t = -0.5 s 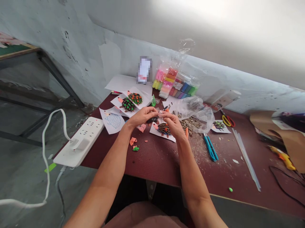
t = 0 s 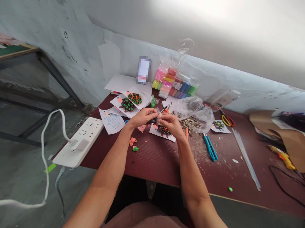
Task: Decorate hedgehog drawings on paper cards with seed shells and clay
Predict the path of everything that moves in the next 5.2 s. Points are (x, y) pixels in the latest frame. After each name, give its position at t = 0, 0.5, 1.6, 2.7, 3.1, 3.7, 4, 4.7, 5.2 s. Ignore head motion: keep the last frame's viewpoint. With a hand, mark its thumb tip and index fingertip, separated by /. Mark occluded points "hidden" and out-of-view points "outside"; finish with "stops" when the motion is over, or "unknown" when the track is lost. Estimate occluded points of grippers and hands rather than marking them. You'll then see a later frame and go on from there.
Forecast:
left hand: (160, 114)/(157, 118) (158, 113)/(158, 116) (147, 115)/(150, 115) stops
right hand: (157, 120)/(156, 120) (158, 117)/(156, 117) (161, 114)/(161, 119) (161, 123)/(159, 124) (160, 124)/(157, 125) (158, 124)/(156, 126) (157, 124)/(157, 126) (161, 125)/(157, 125) (166, 122)/(161, 121)

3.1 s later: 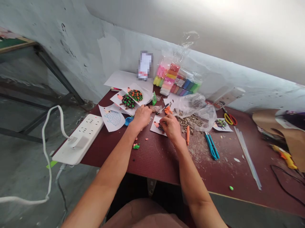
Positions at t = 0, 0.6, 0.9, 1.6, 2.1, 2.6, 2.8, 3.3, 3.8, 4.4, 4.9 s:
hedgehog card with seed shells and orange clay: (160, 127) (160, 127) (160, 127) (160, 127) (160, 127) (160, 127) (160, 127) (177, 130) (181, 129) (182, 128) (188, 125)
left hand: (150, 114)/(151, 114) (149, 114)/(152, 113) (149, 114)/(152, 113) (148, 114)/(151, 114) (148, 114)/(151, 114) (146, 113)/(150, 114) (148, 113)/(151, 115) (152, 117)/(154, 116) (154, 115)/(155, 117) (155, 113)/(157, 113) (156, 110)/(156, 110)
right hand: (161, 122)/(158, 123) (159, 122)/(158, 124) (158, 122)/(158, 124) (162, 123)/(159, 123) (167, 120)/(162, 119) (183, 124)/(178, 122) (181, 124)/(177, 124) (178, 124)/(175, 124) (180, 123)/(176, 122) (177, 122)/(176, 124) (179, 118)/(178, 121)

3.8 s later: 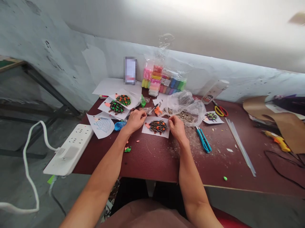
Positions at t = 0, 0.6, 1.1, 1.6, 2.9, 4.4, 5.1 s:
hedgehog card with seed shells and orange clay: (156, 127) (155, 126) (155, 123) (153, 121) (158, 113) (122, 97) (121, 98)
left hand: (144, 117)/(146, 118) (144, 114)/(146, 114) (144, 111)/(145, 111) (143, 108)/(141, 108) (124, 94)/(130, 104) (144, 128)/(149, 129) (145, 128)/(151, 128)

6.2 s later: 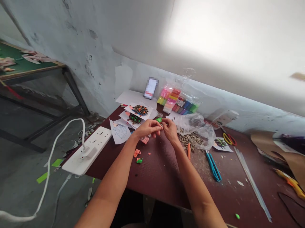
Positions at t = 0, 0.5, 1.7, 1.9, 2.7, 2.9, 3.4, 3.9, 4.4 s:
blank white paper card: (174, 118) (174, 118) (174, 118) (174, 118) (174, 118) (174, 118) (176, 119) (177, 120) (168, 131)
left hand: (163, 128)/(162, 130) (157, 133)/(161, 133) (148, 139)/(152, 139) (157, 141)/(160, 141) (168, 135)/(170, 127) (166, 133)/(169, 125) (164, 133)/(168, 126) (166, 134)/(171, 129) (170, 128)/(167, 128)
right hand: (162, 122)/(160, 120) (168, 143)/(166, 143) (169, 142)/(166, 141) (171, 138)/(169, 136) (173, 133)/(171, 131) (170, 130)/(169, 128) (172, 125)/(171, 126) (185, 125)/(180, 128) (176, 143)/(175, 136)

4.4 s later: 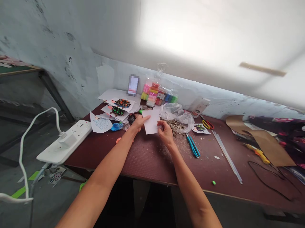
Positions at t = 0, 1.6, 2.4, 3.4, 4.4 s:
blank white paper card: (152, 121) (147, 129) (153, 138) (156, 137) (148, 135)
orange pen: (171, 134) (171, 134) hidden hidden (161, 132)
left hand: (152, 115)/(150, 117) (145, 122)/(149, 120) (149, 132)/(153, 131) (154, 136)/(155, 132) (148, 137)/(152, 128)
right hand: (159, 129)/(157, 123) (150, 118)/(149, 119) (159, 133)/(157, 128) (163, 131)/(162, 132) (159, 128)/(158, 133)

